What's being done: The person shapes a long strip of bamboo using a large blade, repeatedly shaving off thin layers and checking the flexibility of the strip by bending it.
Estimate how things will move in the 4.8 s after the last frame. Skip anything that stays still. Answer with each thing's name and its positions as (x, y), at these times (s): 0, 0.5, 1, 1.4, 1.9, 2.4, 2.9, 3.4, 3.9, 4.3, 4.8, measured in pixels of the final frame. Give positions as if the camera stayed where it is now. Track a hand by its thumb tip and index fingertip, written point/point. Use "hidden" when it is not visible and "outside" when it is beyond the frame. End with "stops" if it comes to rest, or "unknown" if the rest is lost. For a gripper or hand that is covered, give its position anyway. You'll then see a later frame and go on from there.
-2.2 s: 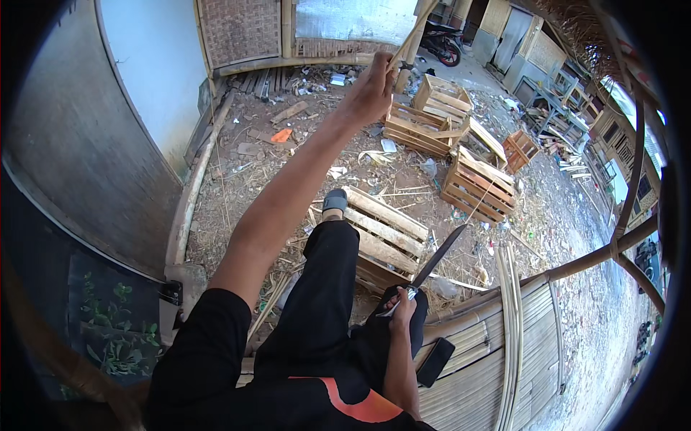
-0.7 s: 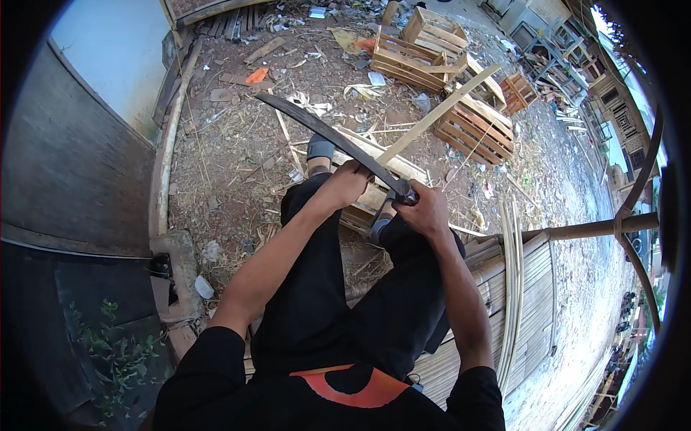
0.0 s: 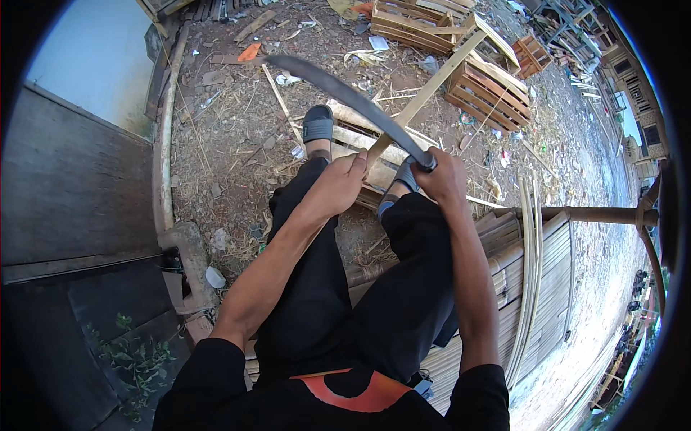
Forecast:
long bamboo strip: (365, 163) (363, 178) (363, 171) (365, 163) (366, 177) (366, 177) (388, 184) (387, 188) (392, 185) (374, 198) (341, 221)
machete with a long dark blade: (362, 105) (318, 151) (316, 152) (316, 151) (417, 111) (404, 116) (470, 157) (483, 166) (507, 133) (506, 127) (518, 126)
left hand: (362, 158)/(362, 179) (370, 155)/(361, 189) (368, 152)/(362, 184) (365, 155)/(363, 184) (370, 164)/(363, 191) (365, 168)/(358, 191) (394, 174)/(382, 191) (405, 193)/(396, 193) (406, 198)/(397, 194) (373, 204)/(368, 213) (309, 242)/(301, 252)
right hand: (415, 164)/(427, 165) (394, 194)/(405, 182) (394, 188)/(404, 178) (392, 182)/(405, 173) (445, 178)/(453, 176) (433, 182)/(441, 177) (462, 193)/(464, 205) (472, 203)/(475, 209) (476, 183)/(478, 187) (473, 180)/(476, 183) (478, 178)/(483, 181)

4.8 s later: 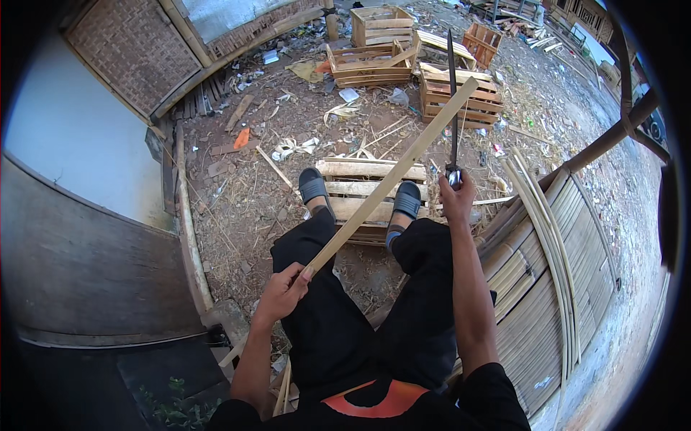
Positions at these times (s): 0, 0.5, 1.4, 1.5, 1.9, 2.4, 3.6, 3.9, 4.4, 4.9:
long bamboo strip: (330, 249) (315, 240) (305, 246) (307, 245) (317, 238) (320, 240) (308, 227) (294, 229) (293, 219) (302, 213)
machete with a long dark blade: (455, 113) (468, 115) (334, 183) (339, 183) (322, 200) (334, 189) (424, 166) (438, 112) (294, 150) (276, 222)
left hand: (308, 270)/(307, 282) (301, 269)/(294, 277) (295, 276)/(287, 278) (296, 273)/(289, 275) (303, 270)/(296, 271) (307, 270)/(299, 271) (303, 257)/(290, 260) (303, 234)/(289, 231) (303, 218)/(295, 221) (310, 222)/(306, 218)
right hand: (441, 175)/(448, 176) (449, 181)/(455, 181) (399, 206)/(405, 198) (401, 202)/(408, 196) (395, 220)/(401, 212) (403, 211)/(410, 204) (441, 200)/(451, 199) (419, 174)/(427, 176) (365, 206)/(366, 192) (359, 227)/(356, 214)

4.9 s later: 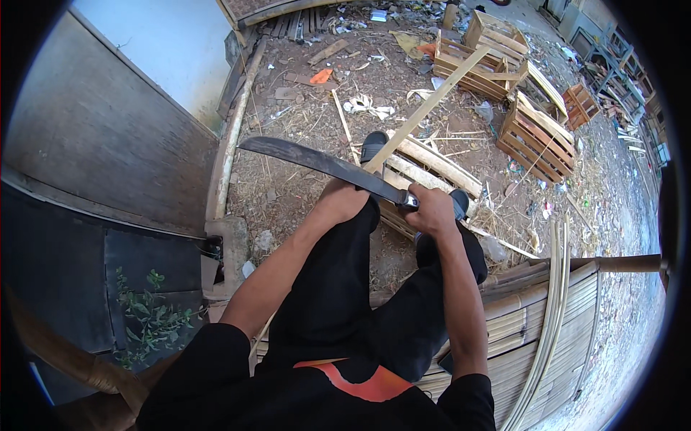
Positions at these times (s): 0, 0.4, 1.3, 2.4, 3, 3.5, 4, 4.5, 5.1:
long bamboo strip: (366, 170) (370, 178) (375, 193) (370, 179) (385, 184) (404, 188) (373, 164) (369, 177) (353, 178)
machete with a long dark blade: (335, 167) (336, 177) (483, 122) (413, 145) (493, 139) (526, 157) (521, 149) (404, 150) (428, 140)
left hand: (371, 183)/(366, 177) (377, 191)/(368, 187) (379, 201)/(368, 199) (373, 191)/(360, 189) (383, 197)/(365, 194) (397, 201)/(376, 196) (350, 178)/(338, 177) (369, 186)/(355, 178) (352, 188)/(336, 183)
right hand: (410, 210)/(413, 197) (411, 212)/(417, 204) (474, 186)/(480, 192) (454, 208)/(461, 203) (482, 203)/(486, 205) (494, 215)/(497, 216) (493, 205)/(498, 206) (443, 211)/(452, 202) (455, 205)/(461, 206)

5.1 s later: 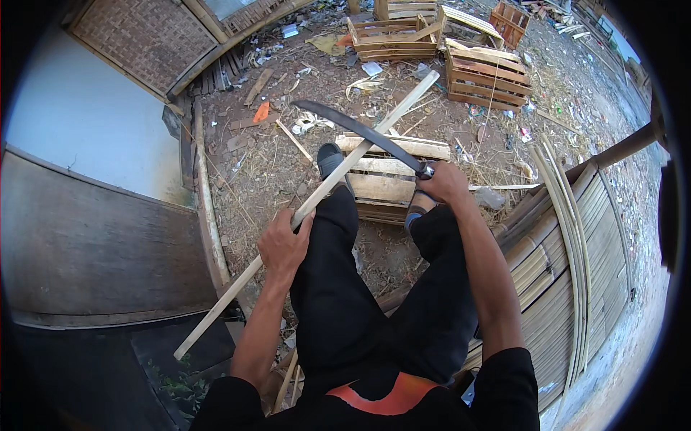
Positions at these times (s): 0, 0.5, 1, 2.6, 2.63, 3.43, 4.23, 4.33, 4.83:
machete with a long dark blade: (368, 134) (391, 141) (410, 120) (397, 127) (397, 127) (427, 105) (424, 108) (408, 112) (419, 107)
left hand: (310, 216)/(294, 217) (330, 214)/(310, 212) (323, 214)/(304, 214) (320, 212)/(302, 214) (320, 212)/(302, 214) (316, 211)/(299, 214) (317, 209)/(301, 211) stops
right hand: (422, 183)/(429, 180) (432, 188)/(438, 180) (439, 180)/(448, 179) (440, 181)/(446, 179) (440, 181)/(446, 178) (446, 167)/(455, 161) (433, 167)/(438, 173) stops

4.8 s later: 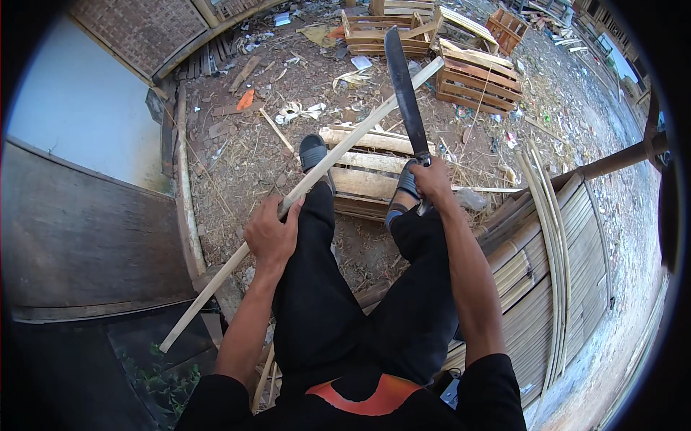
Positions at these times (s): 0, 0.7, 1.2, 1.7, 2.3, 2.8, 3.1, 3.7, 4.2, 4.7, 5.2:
long bamboo strip: (297, 193) (291, 202) (289, 205) (291, 208) (294, 207) (295, 206) (295, 208) (295, 213) (289, 209) (296, 195) (297, 213)
machete with a long dark blade: (407, 103) (398, 107) (393, 111) (399, 113) (406, 118) (429, 107) (417, 110) (414, 115) (382, 124) (353, 120) (352, 134)
left hand: (297, 202)/(280, 203) (301, 202)/(284, 205) (301, 205)/(283, 207) (305, 206)/(284, 210) (307, 204)/(286, 208) (308, 205)/(286, 209) (309, 203)/(287, 210) (313, 204)/(291, 210) (304, 203)/(283, 210) (291, 208)/(272, 217) (287, 235)/(269, 242)
right hand: (414, 170)/(418, 173) (418, 168)/(421, 172) (413, 170)/(417, 177) (419, 172)/(422, 179) (425, 170)/(428, 176) (424, 171)/(428, 179) (420, 173)/(423, 181) (422, 175)/(424, 183) (409, 188)/(416, 190) (409, 175)/(419, 165) (413, 175)/(421, 173)

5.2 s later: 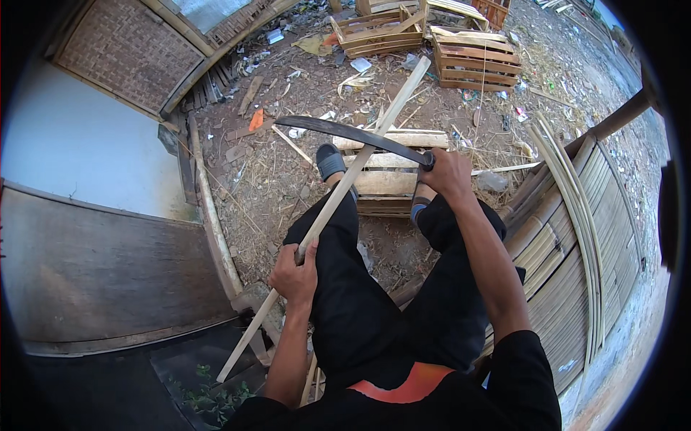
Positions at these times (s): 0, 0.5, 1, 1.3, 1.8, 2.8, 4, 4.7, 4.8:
long bamboo strip: (322, 220) (323, 221) (322, 224) (320, 233) (318, 239) (306, 241) (258, 178) (251, 172) (252, 172)
machete with a long dark blade: (362, 137) (352, 159) (371, 123) (368, 136) (388, 127) (405, 128) (370, 193) (384, 199) (386, 200)
left hand: (315, 242)/(299, 251) (316, 246)/(302, 247) (321, 247)/(302, 247) (322, 244)/(306, 246) (323, 244)/(309, 247) (312, 242)/(291, 251) (308, 177)/(293, 170) (298, 174)/(284, 166) (301, 174)/(286, 165)
right hand: (427, 166)/(435, 162) (419, 178)/(425, 171) (420, 173)/(430, 172) (422, 172)/(431, 171) (424, 175)/(434, 168) (443, 169)/(449, 163) (378, 234)/(384, 231) (391, 238)/(398, 241) (392, 237)/(400, 241)

